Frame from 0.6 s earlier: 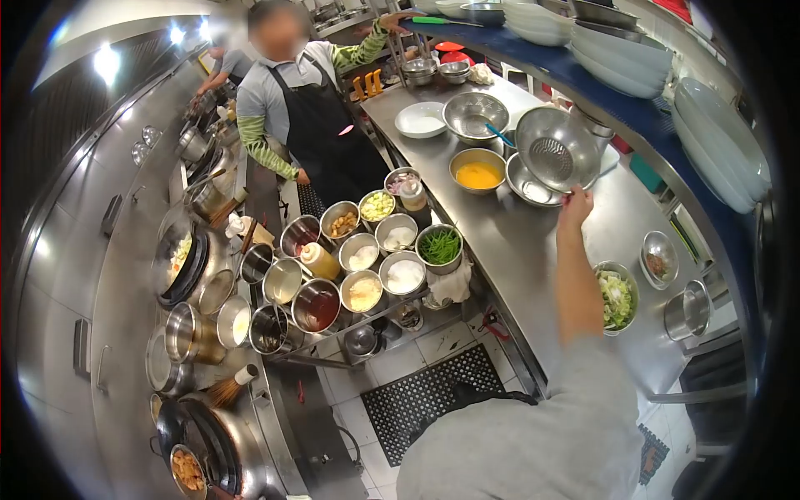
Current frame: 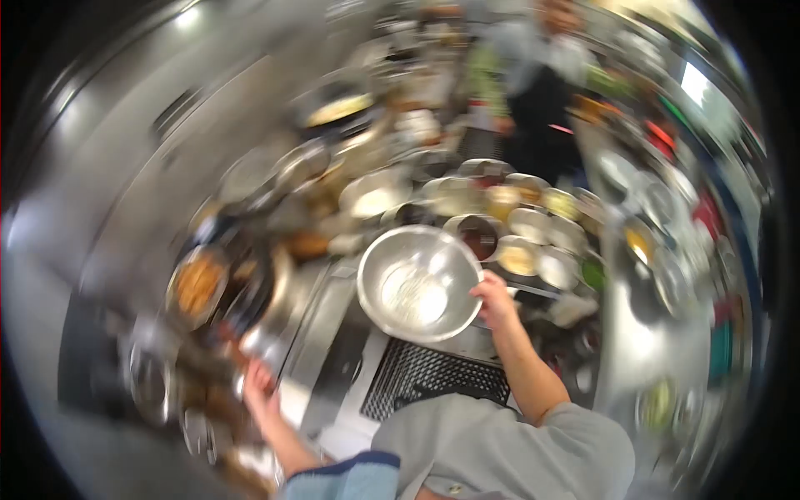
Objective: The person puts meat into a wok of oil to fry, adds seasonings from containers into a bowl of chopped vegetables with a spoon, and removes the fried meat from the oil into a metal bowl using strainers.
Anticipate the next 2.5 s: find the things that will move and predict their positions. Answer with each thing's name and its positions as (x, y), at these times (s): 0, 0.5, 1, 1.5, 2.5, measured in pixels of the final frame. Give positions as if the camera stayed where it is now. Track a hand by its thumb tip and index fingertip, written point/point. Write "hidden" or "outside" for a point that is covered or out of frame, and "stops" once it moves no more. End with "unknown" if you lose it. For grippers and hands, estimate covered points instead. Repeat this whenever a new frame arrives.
perforated metal bowl: (420, 284) (225, 240) (203, 248) (224, 214) (236, 233)
mesh strainer with wooden handle: (199, 289) (161, 289) (158, 244) (179, 277) (160, 283)
pile of fried meat pieces: (198, 284) (159, 282) (205, 248) (229, 212) (238, 232)
few small fried meat bits: hidden hidden hidden (220, 269) (170, 280)
left hand: (255, 363)/(253, 362) (244, 377)/(240, 370) (238, 362)/(231, 359) (222, 354)/(218, 351) (230, 356)/(228, 353)
right hand: (475, 289)/(474, 280) (246, 222)/(253, 225) (220, 228)/(226, 231) (252, 196)/(259, 197) (262, 209)/(267, 208)

